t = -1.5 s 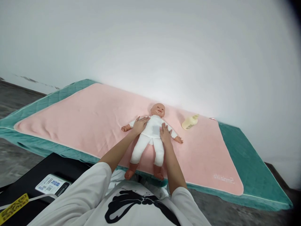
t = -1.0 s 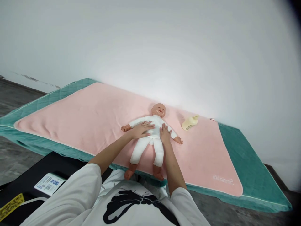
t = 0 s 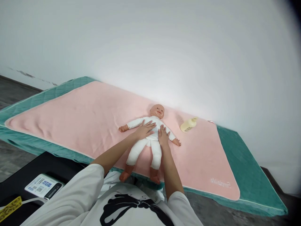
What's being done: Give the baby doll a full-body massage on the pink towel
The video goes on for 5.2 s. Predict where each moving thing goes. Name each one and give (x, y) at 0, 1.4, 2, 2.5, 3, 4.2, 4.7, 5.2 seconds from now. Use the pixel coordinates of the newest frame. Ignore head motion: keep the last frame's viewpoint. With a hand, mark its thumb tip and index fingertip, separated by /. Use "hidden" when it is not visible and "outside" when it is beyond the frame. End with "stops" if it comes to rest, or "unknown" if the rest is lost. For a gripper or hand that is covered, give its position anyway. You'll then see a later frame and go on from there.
right hand: (159, 130)/(161, 125) (150, 138)/(147, 132) (151, 131)/(151, 124) (156, 128)/(160, 123) (168, 138)/(167, 133) (179, 144)/(176, 141) (180, 141)/(178, 138) (180, 136)/(179, 136)

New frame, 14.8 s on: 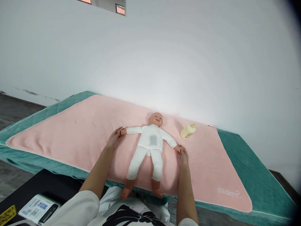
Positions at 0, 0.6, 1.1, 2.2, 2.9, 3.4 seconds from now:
left hand: (120, 130)/(122, 128) (122, 131)/(123, 128) (122, 130)/(124, 129) (123, 129)/(121, 129) (139, 128)/(135, 122) (153, 141)/(153, 134)

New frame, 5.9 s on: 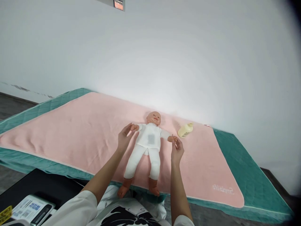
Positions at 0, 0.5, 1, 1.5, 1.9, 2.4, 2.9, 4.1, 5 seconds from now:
left hand: (135, 130)/(132, 124) (150, 143)/(153, 137) (153, 147)/(155, 139) (139, 133)/(139, 127) (121, 125)/(120, 122) (117, 129)/(119, 128) (121, 128)/(118, 127) (151, 144)/(154, 139) (127, 128)/(125, 124)
right hand: (174, 141)/(175, 137) (152, 148)/(149, 143) (152, 149)/(147, 143) (164, 142)/(165, 137) (180, 141)/(182, 138) (179, 144)/(178, 143) (179, 144)/(179, 141) (149, 149)/(146, 145) (176, 142)/(179, 139)

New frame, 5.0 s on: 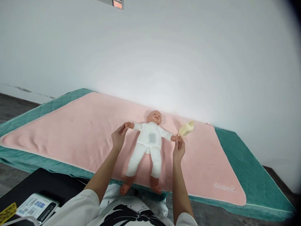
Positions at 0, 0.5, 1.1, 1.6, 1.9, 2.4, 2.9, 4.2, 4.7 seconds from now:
left hand: (127, 127)/(126, 123) (118, 130)/(120, 129) (147, 137)/(146, 132) (150, 141)/(152, 130) (151, 142)/(151, 129) (125, 127)/(122, 124) (120, 131)/(120, 131) (151, 141)/(154, 132) (138, 131)/(136, 126)
right hand: (177, 140)/(179, 137) (180, 145)/(180, 143) (176, 140)/(178, 138) (157, 144)/(157, 139) (156, 145)/(156, 139) (182, 141)/(183, 140) (177, 144)/(181, 142) (156, 145)/(154, 139) (177, 141)/(179, 138)

